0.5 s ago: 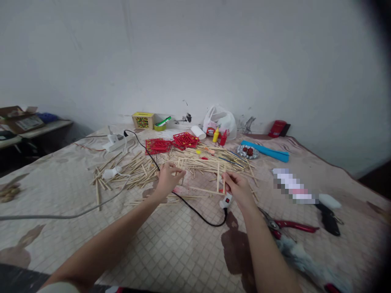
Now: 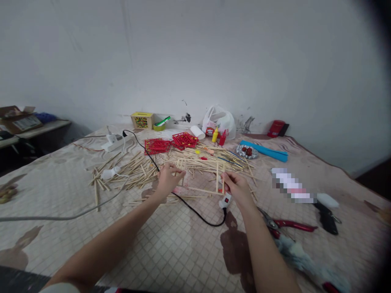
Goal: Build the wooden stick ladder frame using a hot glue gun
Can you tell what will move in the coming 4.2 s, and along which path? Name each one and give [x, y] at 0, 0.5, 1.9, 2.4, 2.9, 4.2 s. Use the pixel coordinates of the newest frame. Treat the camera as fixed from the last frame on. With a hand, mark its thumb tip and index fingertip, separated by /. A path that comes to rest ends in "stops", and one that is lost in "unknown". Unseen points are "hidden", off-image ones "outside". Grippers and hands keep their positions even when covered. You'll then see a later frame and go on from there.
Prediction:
wooden stick ladder frame: [200, 177] [200, 177] [196, 179] [194, 179] [194, 179] [182, 182]
left hand: [184, 172]/[183, 174] [185, 172]/[183, 175] [182, 177]/[179, 168] [182, 178]/[179, 178] [182, 178]/[179, 179] [175, 185]/[175, 184]
right hand: [222, 173]/[222, 179] [222, 173]/[222, 180] [219, 174]/[219, 180] [218, 175]/[218, 180] [217, 175]/[218, 180] [210, 171]/[210, 174]

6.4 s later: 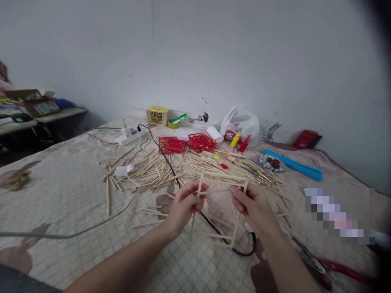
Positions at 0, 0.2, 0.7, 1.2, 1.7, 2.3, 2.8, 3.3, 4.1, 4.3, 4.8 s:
wooden stick ladder frame: [218, 212] [219, 213] [218, 208] [218, 208] [217, 210] [216, 210] [216, 203] stops
left hand: [204, 199]/[208, 189] [206, 194]/[207, 189] [207, 190]/[206, 187] stops

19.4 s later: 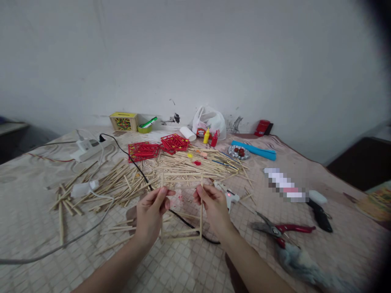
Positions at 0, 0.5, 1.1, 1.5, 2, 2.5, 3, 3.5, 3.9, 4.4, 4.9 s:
wooden stick ladder frame: [181, 208] [181, 210] [191, 206] [188, 206] [176, 195] [170, 202] [165, 206] [166, 215] [171, 255] stops
white hot glue gun: [229, 197] [229, 197] [229, 197] [229, 197] [223, 203] [225, 205] [246, 188] [247, 188] [245, 203] [249, 213] [286, 194]
left hand: [167, 189]/[170, 191] [166, 188]/[170, 190] [175, 193]/[179, 191] [174, 193]/[174, 188] [162, 186]/[164, 180] [160, 185]/[164, 180] [154, 184]/[159, 179] [161, 190]/[167, 193] [183, 219]/[177, 227] [211, 187]/[210, 178] [188, 173]/[184, 178]
right hand: [198, 187]/[195, 193] [197, 188]/[194, 196] [204, 183]/[203, 188] [203, 184]/[201, 184] [229, 186]/[230, 200] [223, 203]/[231, 220] [243, 191]/[242, 193] [245, 191]/[237, 192] [238, 198]/[236, 204] [236, 199]/[230, 208] [266, 195]/[258, 192]

